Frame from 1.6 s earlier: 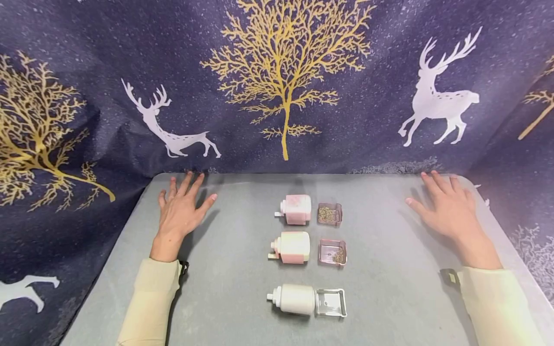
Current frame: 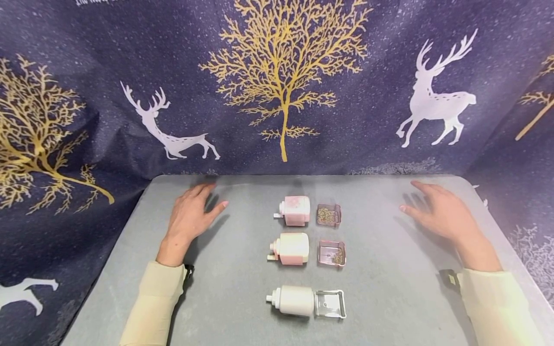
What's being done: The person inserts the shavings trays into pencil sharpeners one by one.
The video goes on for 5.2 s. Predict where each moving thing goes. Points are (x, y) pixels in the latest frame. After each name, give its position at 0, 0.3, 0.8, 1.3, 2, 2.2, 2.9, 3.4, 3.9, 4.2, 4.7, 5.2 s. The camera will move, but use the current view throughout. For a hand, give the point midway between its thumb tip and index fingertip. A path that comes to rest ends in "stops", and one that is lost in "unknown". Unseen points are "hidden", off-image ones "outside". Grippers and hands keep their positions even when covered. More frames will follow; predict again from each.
purple transparent tray full of shavings: (329, 216) (329, 216) (329, 216) (329, 216) (329, 216) (329, 216) (329, 216) (327, 216) (323, 217) (320, 217) (316, 216) (314, 216)
left hand: (218, 194) (226, 196) (238, 200) (253, 201) (272, 204) (277, 205) (288, 206) stops
right hand: (408, 193) (406, 194) (398, 196) (383, 198) (359, 207) (351, 210) (335, 215) (334, 219) (330, 219) (326, 218) (321, 218) (316, 218)

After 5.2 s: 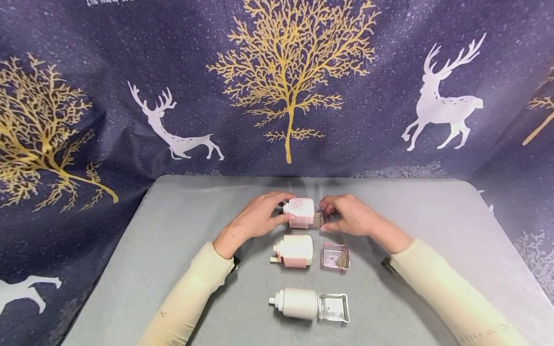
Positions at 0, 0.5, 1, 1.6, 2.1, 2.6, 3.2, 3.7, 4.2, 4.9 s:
left hand: (293, 207) (293, 207) (294, 207) (294, 207) (294, 208) (294, 208) (294, 207) (294, 206) (289, 205) (283, 216)
right hand: (320, 220) (315, 221) (314, 222) (312, 223) (309, 222) (309, 222) (308, 221) (309, 221) (316, 214) (333, 220)

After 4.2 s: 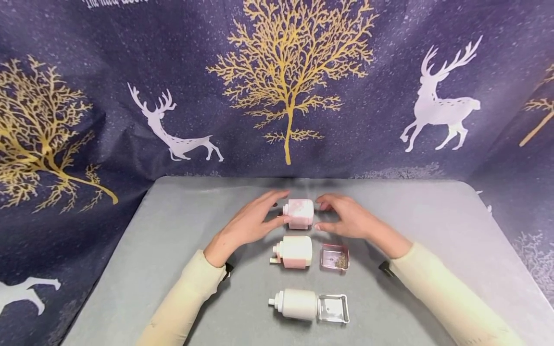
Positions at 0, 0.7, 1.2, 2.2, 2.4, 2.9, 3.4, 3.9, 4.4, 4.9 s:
pink transparent shavings tray: (334, 257) (334, 257) (334, 257) (334, 257) (334, 257) (335, 256) (333, 256) (331, 256) (326, 256) (321, 256)
left hand: (288, 206) (282, 217) (284, 232) (293, 250) stops
right hand: (315, 215) (332, 221) (339, 235) (345, 258) (344, 261) (345, 263) (343, 262) (340, 262) (334, 261) (327, 261)

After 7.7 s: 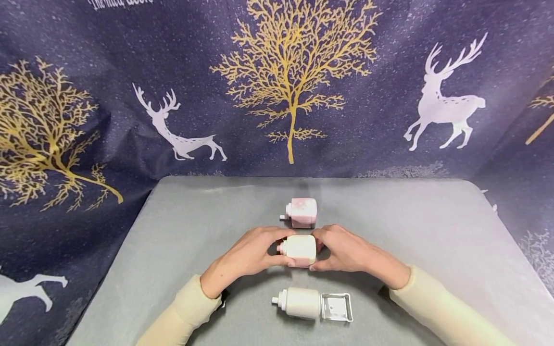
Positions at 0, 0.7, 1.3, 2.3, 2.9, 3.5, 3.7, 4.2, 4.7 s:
left hand: (296, 251) (296, 251) (296, 250) (292, 244) (291, 257) (302, 280) (306, 287) (306, 298) (304, 306)
right hand: (312, 261) (312, 261) (312, 261) (313, 258) (321, 260) (333, 273) (337, 283) (340, 301) (342, 311)

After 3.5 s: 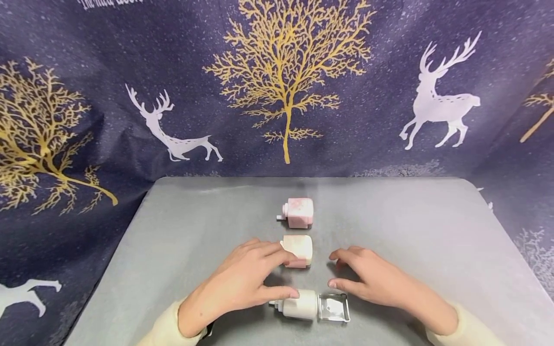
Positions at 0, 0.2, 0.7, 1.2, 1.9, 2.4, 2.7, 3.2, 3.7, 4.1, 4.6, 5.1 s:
clear shavings tray: (333, 307) (333, 307) (333, 307) (333, 307) (332, 307) (330, 307) (327, 307) (326, 307) stops
left hand: (297, 281) (302, 288) (302, 299) (300, 307) stops
right hand: (329, 273) (334, 283) (336, 302) (338, 312) (340, 313) (336, 313) (333, 313) (330, 314) (330, 315) (328, 314) (324, 315) (322, 315)

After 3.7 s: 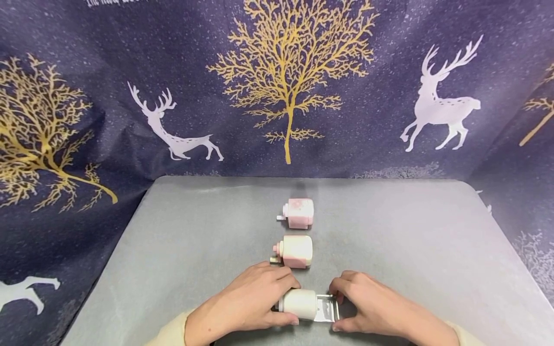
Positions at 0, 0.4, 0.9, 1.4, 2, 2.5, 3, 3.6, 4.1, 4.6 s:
right hand: (330, 315) (328, 315) (325, 315) (322, 316) (317, 315) (315, 315) (313, 315) (312, 316) stops

